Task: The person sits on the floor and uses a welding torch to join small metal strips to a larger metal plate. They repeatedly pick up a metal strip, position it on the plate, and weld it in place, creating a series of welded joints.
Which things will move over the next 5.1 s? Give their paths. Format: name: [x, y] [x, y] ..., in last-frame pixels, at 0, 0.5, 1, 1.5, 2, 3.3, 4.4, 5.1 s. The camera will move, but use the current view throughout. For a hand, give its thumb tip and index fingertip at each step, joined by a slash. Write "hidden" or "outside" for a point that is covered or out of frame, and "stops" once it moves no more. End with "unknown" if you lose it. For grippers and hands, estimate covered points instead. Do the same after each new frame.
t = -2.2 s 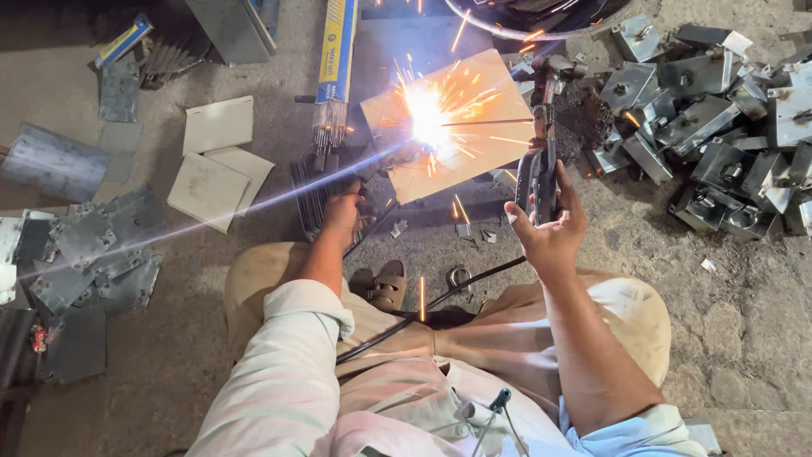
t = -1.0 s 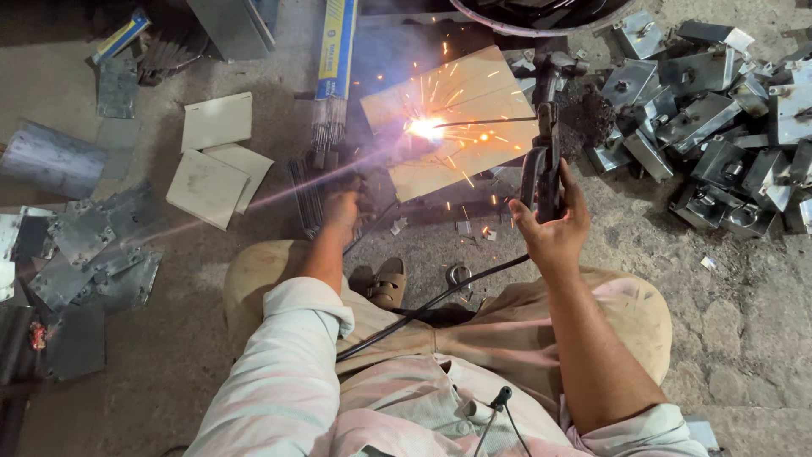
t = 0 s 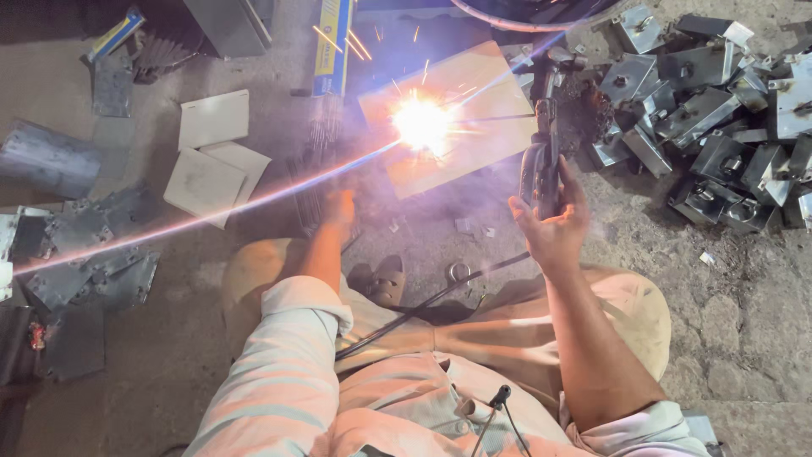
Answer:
black welding electrode holder: [542, 165] [659, 225] [718, 400] [744, 346] [744, 346] [744, 346] hidden hidden
cream metal plate with strip: [447, 119] [455, 123] [475, 127] [628, 128] [771, 282] outside hidden hidden
left hand: [355, 185]/[362, 195] [356, 173]/[365, 183] [380, 152]/[384, 161] [639, 12]/[628, 57] outside/[766, 123] [532, 94]/[520, 120] [325, 225]/[341, 224] [365, 235]/[358, 239]
right hand: [514, 203]/[557, 158] [697, 218]/[654, 216] [726, 380]/[690, 373] [795, 390]/[791, 385] outside/[811, 344] outside [516, 204]/[515, 186] [377, 285]/[360, 251]

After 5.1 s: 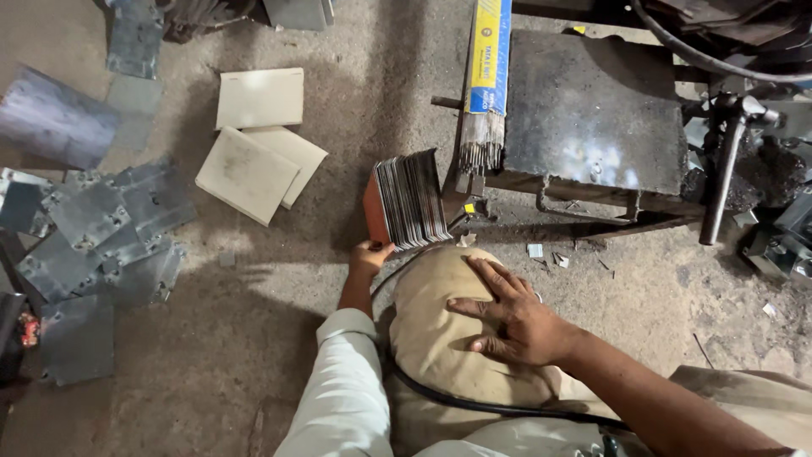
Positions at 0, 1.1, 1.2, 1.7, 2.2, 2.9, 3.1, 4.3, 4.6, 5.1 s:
orange metal plate: [376, 212] [309, 188] [298, 157] [657, 159] [595, 132] [601, 139] [607, 143] [607, 166] [595, 167] [588, 164]
left hand: [395, 244]/[382, 244] [295, 231]/[294, 234] [279, 214]/[278, 215] [559, 174]/[601, 166] [542, 186]/[567, 174] [540, 205]/[571, 182] [561, 222]/[576, 185] [524, 214]/[501, 214] [517, 217]/[501, 211] [511, 214]/[497, 213]
right hand: [472, 351]/[452, 305] [599, 337]/[596, 299] [606, 342]/[603, 305] [639, 341]/[642, 307] [645, 332]/[646, 300] [637, 336]/[640, 303] [644, 338]/[646, 304] [688, 45]/[688, 23] [686, 42]/[680, 23] [687, 43]/[680, 22]

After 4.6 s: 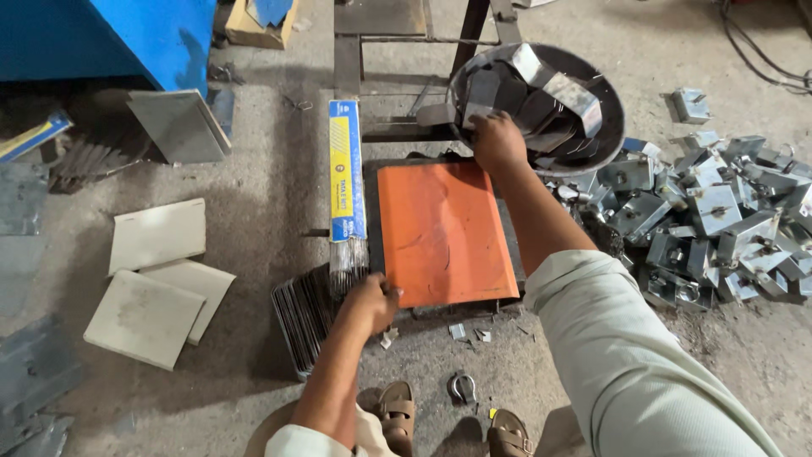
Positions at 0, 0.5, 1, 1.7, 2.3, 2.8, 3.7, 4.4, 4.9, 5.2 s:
orange metal plate: [445, 232] [443, 230] [451, 237] [447, 218] [447, 218] [446, 215] [452, 219] stops
dark flat metal strip: [481, 99] [478, 101] [503, 194] [456, 276] stops
left hand: [399, 288]/[388, 287] [397, 287]/[387, 289] [409, 288]/[392, 275] [451, 299]/[443, 283] [450, 291]/[438, 277] [451, 294]/[439, 279] stops
right hand: [480, 130]/[472, 119] [481, 132]/[471, 118] [548, 187]/[534, 179] [559, 305]/[558, 287] [544, 287]/[536, 282] [514, 273]/[522, 270] [517, 278]/[523, 276] [517, 281]/[527, 275] stops

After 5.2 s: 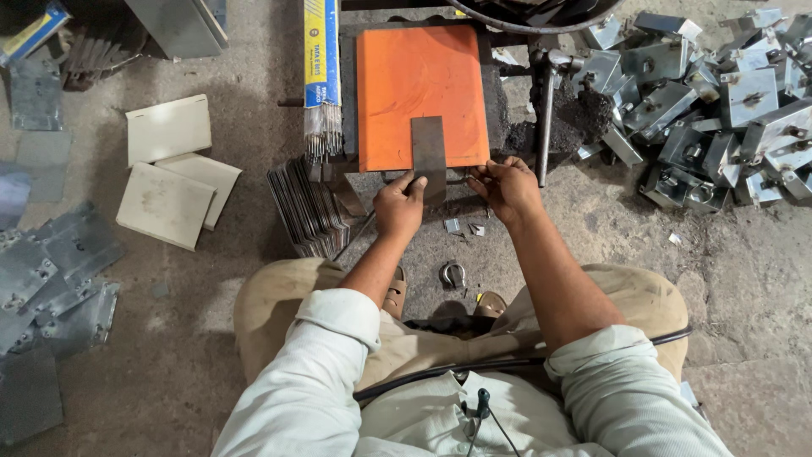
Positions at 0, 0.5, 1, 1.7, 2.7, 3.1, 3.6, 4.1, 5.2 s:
black welding electrode holder: hidden hidden hidden [760, 243] [508, 205] [506, 203] [495, 223] [533, 206] [530, 206]
left hand: [424, 180]/[415, 170] [424, 178]/[414, 170] [423, 178]/[415, 167] [421, 174]/[412, 164] [420, 174]/[412, 165] [421, 173]/[410, 164] [420, 172]/[409, 163] [420, 171]/[402, 185] [419, 172]/[402, 184]
right hand: [493, 163]/[503, 162] [517, 162]/[518, 161] [695, 259]/[716, 257] [760, 260]/[772, 242] [487, 244]/[530, 192] [485, 243]/[527, 192] [492, 251]/[513, 211] [496, 237]/[527, 204] [499, 237]/[527, 206]

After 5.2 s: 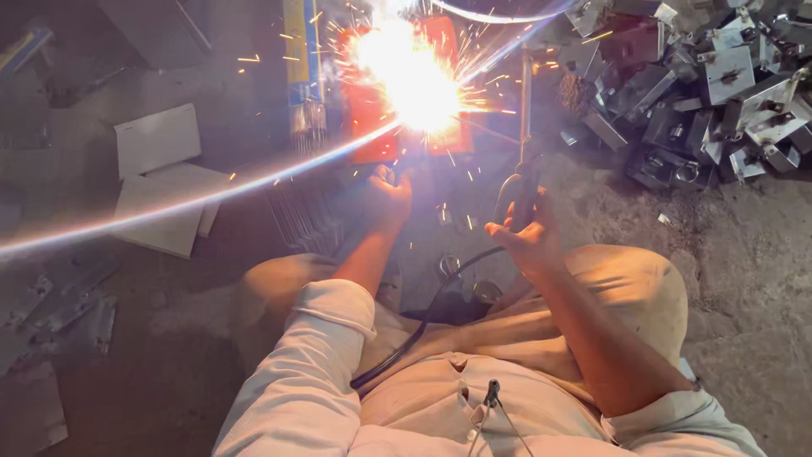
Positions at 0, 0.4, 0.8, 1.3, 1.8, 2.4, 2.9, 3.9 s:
black welding electrode holder: [518, 197] [517, 196] [519, 190] [520, 190] [525, 190] [522, 193] [542, 192] [402, 259]
dark flat metal strip: [414, 149] [411, 150] [412, 151] [411, 153] [415, 153] [415, 154] [414, 152] [431, 144]
left hand: [409, 172]/[392, 185] [409, 171]/[389, 185] [410, 174]/[387, 192] [410, 173]/[390, 193] [411, 174]/[393, 191] [414, 174]/[393, 192] [413, 173]/[393, 193] [431, 187]/[428, 200]
right hand: [490, 229]/[515, 197] [488, 228]/[514, 196] [490, 229]/[515, 200] [492, 228]/[515, 200] [501, 225]/[520, 195] [495, 231]/[516, 202] [502, 218]/[531, 191] [435, 291]/[422, 262]

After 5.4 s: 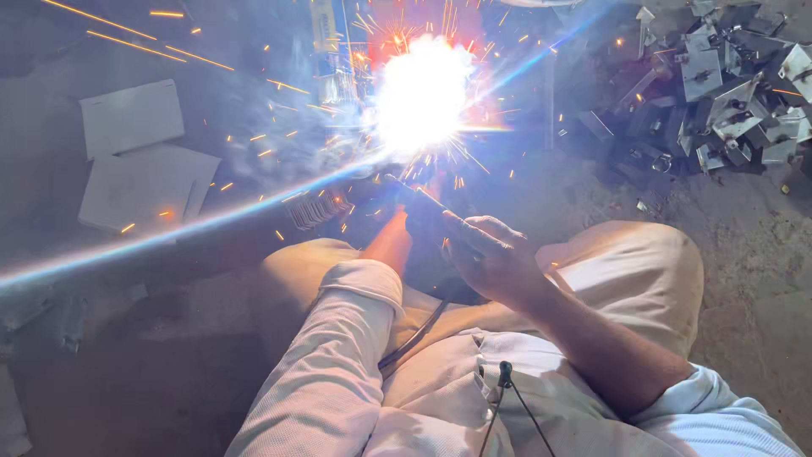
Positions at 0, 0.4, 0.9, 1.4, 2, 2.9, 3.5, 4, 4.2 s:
black welding electrode holder: [428, 213] [428, 210] [427, 220] [432, 214] [431, 211] [452, 193] [552, 186] [533, 177] [532, 177]
left hand: [448, 180]/[430, 197] [450, 182]/[432, 195] [462, 190]/[441, 197] [477, 185]/[455, 187] [476, 192]/[455, 187] [465, 224]/[444, 208] [431, 232]/[421, 176] [427, 233]/[416, 175] [428, 233]/[414, 174]
right hand: [450, 242]/[445, 215] [452, 241]/[451, 207] [454, 251]/[449, 217] [455, 241]/[454, 211] [449, 240]/[449, 208] [475, 218]/[481, 188] [522, 217]/[552, 183] [506, 209]/[534, 174] [503, 210]/[531, 172]

